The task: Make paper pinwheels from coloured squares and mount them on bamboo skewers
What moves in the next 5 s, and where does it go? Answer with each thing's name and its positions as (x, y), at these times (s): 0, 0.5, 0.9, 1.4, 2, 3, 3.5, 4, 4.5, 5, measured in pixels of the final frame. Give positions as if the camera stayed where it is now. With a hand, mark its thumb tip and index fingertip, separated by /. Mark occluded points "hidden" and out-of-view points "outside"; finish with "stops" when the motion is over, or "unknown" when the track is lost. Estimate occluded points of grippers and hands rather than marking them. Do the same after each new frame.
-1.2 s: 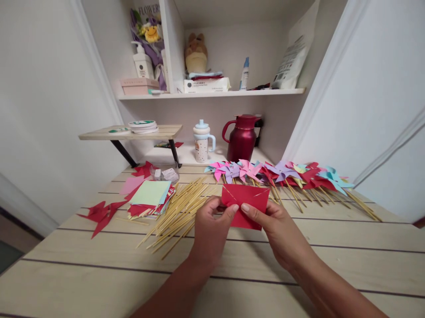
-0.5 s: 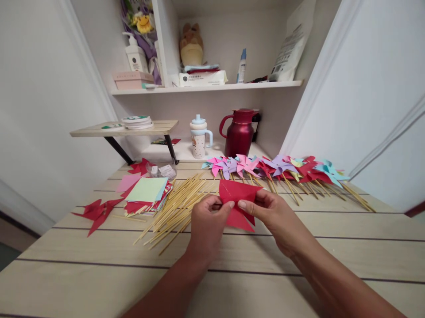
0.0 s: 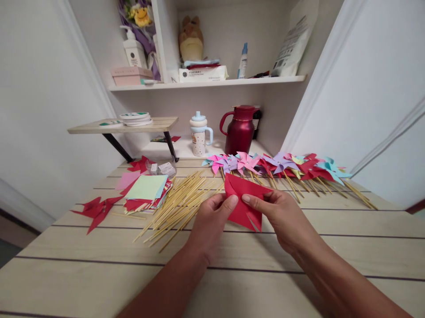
red paper square with diagonal cuts: (244, 201) (242, 202) (228, 198) (225, 196) (232, 194) (237, 194) (236, 193) (247, 201) (251, 191) (249, 195)
left hand: (240, 196)/(243, 196) (240, 199)/(239, 204) (227, 192)/(228, 192) (225, 190)/(227, 188) (231, 195)/(232, 199) (236, 198)/(238, 204) (230, 199)/(231, 207) (238, 203)/(239, 209) (228, 193)/(227, 183) (238, 198)/(232, 185)
right hand: (242, 195)/(241, 197) (241, 195)/(239, 196) (247, 194)/(254, 181) (238, 211)/(231, 205) (234, 205)/(243, 216) (234, 205)/(244, 216) (250, 193)/(250, 176) (243, 204)/(241, 203) (246, 195)/(242, 192) (247, 191)/(243, 190)

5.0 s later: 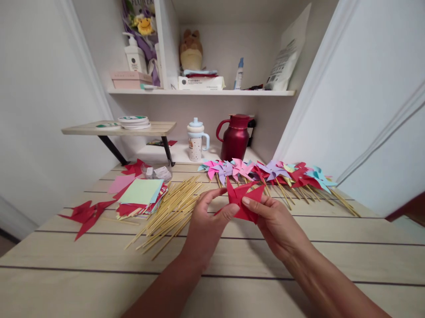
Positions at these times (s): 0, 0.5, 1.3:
red paper square with diagonal cuts: (244, 201) (235, 203) (225, 203)
left hand: (234, 204)/(228, 191) (234, 204)/(234, 204) (223, 199)/(224, 199)
right hand: (242, 198)/(238, 197) (235, 203)/(233, 202) (242, 199)/(249, 179)

